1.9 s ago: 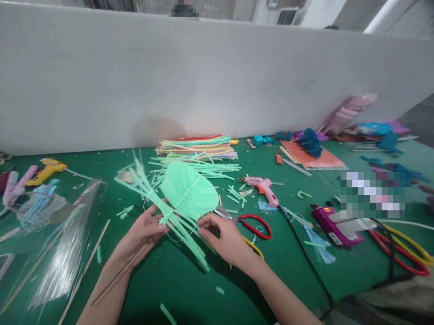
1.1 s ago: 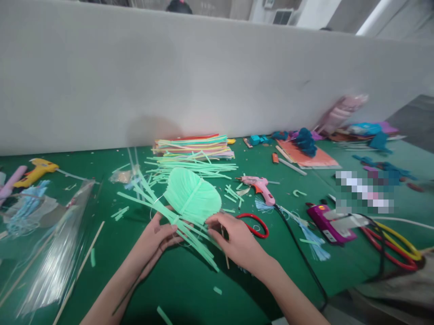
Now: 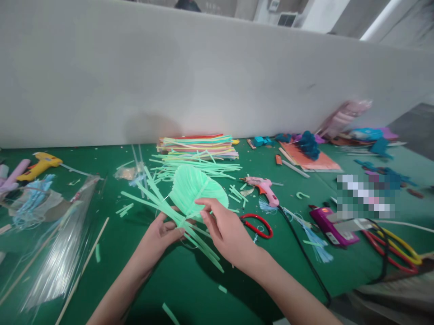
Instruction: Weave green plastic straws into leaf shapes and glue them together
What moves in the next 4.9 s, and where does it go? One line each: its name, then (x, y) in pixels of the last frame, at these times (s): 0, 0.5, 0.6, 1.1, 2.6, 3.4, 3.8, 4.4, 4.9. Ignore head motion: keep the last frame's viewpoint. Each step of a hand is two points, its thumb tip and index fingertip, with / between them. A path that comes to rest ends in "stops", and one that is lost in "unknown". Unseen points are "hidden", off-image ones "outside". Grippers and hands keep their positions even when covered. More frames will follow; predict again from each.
green woven leaf with loose strands: (193, 200) (194, 199) (191, 198) (201, 194) (197, 193) (194, 196) (193, 193) (206, 200) (193, 197)
left hand: (189, 225)/(183, 208) (187, 221)/(187, 212) (184, 219)/(185, 211) (192, 227)/(196, 217) (188, 227)/(178, 211) (188, 227)/(179, 212) (189, 229)/(177, 201) (193, 235)/(172, 199) (185, 220)/(181, 206)
right hand: (204, 214)/(196, 203) (225, 220)/(214, 220) (227, 223)/(213, 219) (205, 218)/(199, 215) (199, 209)/(199, 213) (198, 206)/(209, 220) (186, 212)/(183, 214) (171, 220)/(173, 213) (180, 195)/(180, 197)

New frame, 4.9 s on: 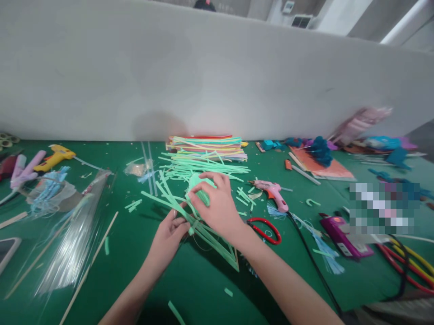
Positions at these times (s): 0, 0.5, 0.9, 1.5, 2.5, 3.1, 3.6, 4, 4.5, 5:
green woven leaf with loose strands: (203, 197) (206, 201) (207, 198) (212, 198) (210, 201) (211, 203) (211, 203) (207, 204) stops
left hand: (194, 220)/(190, 206) (170, 204)/(171, 219) (169, 207)/(168, 214) (178, 212)/(178, 216) (163, 236)/(167, 227) (183, 239)/(187, 237) (211, 259)/(199, 281) (193, 237)/(194, 238) (169, 235)/(147, 217) (179, 237)/(182, 227)
right hand: (190, 195)/(190, 196) (181, 224)/(181, 224) (177, 229)/(183, 223) (185, 225)/(186, 220) (185, 231)/(187, 229) (196, 234)/(196, 234) (193, 231)/(192, 232) (186, 231)/(190, 237) stops

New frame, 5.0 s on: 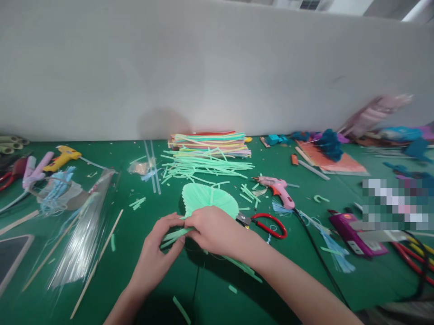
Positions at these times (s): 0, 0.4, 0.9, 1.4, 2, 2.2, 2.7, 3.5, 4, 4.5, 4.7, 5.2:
green woven leaf with loose strands: (210, 204) (207, 206) (205, 208) (207, 209) (207, 211) (207, 212) (206, 213) (208, 215) (209, 211) (210, 211) (210, 210) (207, 213)
left hand: (182, 235)/(185, 225) (181, 236)/(182, 226) (177, 232)/(175, 218) (177, 229)/(178, 230) (154, 230)/(155, 209) (170, 245)/(183, 225) (163, 254)/(183, 235) (195, 249)/(200, 238) (223, 249)/(222, 246) (222, 245)/(224, 250) (223, 247)/(223, 248) (221, 247)/(224, 235)
right hand: (190, 232)/(191, 235) (201, 226)/(202, 230) (198, 239)/(192, 214) (194, 237)/(192, 227) (190, 243)/(186, 227) (192, 239)/(186, 232) (197, 245)/(185, 231) (244, 233)/(232, 223) (260, 249)/(251, 244) (246, 255)/(240, 251) (245, 248)/(243, 266) (239, 241)/(232, 256)

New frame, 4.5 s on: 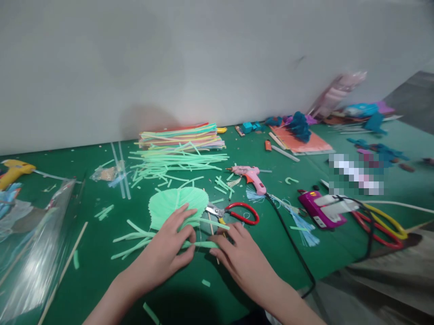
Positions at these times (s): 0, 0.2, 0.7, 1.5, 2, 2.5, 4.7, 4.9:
green woven leaf with loose strands: (177, 209) (176, 209) (169, 213) (153, 203) (143, 202) (147, 202) hidden (167, 192)
left hand: (189, 242)/(192, 247) (188, 245)/(190, 246) (184, 246)/(189, 233) (161, 242)/(166, 218) (154, 247)/(157, 220) (131, 239)/(142, 222) unknown
right hand: (213, 249)/(209, 245) (209, 243)/(210, 260) (199, 237)/(196, 252) (179, 231)/(171, 244) (156, 225)/(159, 240) (145, 228)/(153, 228) (196, 187)/(187, 182) (194, 183)/(165, 190)

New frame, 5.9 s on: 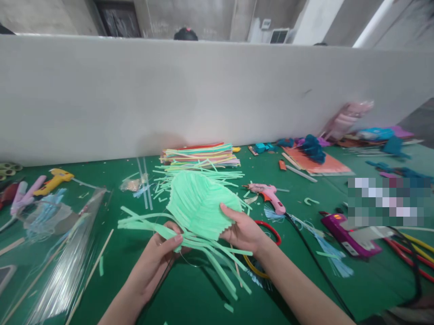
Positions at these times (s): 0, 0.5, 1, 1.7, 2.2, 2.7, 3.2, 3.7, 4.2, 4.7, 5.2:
green woven leaf with loose strands: (200, 211) (198, 216) (202, 214) (176, 203) (181, 204) (184, 203) (191, 205) (196, 209) (199, 212) (193, 208) (193, 208)
left hand: (185, 232)/(181, 233) (185, 231)/(184, 236) (191, 240)/(190, 236) (176, 227)/(171, 225) (177, 228)/(177, 226) (182, 227)/(178, 226) (185, 230)/(182, 229) (184, 234)/(186, 228) (187, 233)/(188, 230) (183, 230)/(183, 228) (186, 233)/(185, 228)
right hand: (220, 205)/(210, 207) (217, 208)/(210, 211) (221, 207)/(213, 209) (207, 237)/(206, 236) (275, 202)/(283, 203) (216, 239)/(216, 233) (215, 249)/(202, 233) (206, 248)/(204, 238) (202, 259)/(201, 246) (212, 247)/(201, 246) (212, 237)/(206, 231)

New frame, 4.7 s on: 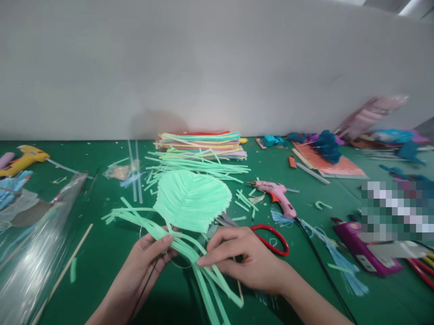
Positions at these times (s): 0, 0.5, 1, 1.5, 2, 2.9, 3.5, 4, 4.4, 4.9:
green woven leaf with loose strands: (189, 208) (190, 208) (183, 204) (190, 209) (203, 216) (202, 215) (188, 209) stops
left hand: (175, 233)/(175, 230) (179, 239)/(178, 230) (173, 237)/(171, 233) (177, 238)/(176, 237) (189, 242)/(185, 247) (189, 239)/(185, 244) (177, 235)/(171, 238) stops
right hand: (211, 262)/(198, 262) (212, 249)/(206, 240) (214, 236)/(215, 229) (211, 235)/(194, 228) (205, 234)/(200, 212) (203, 249)/(194, 237) (218, 249)/(197, 241) (215, 246)/(197, 239) (210, 245)/(195, 249) (203, 244)/(201, 244)

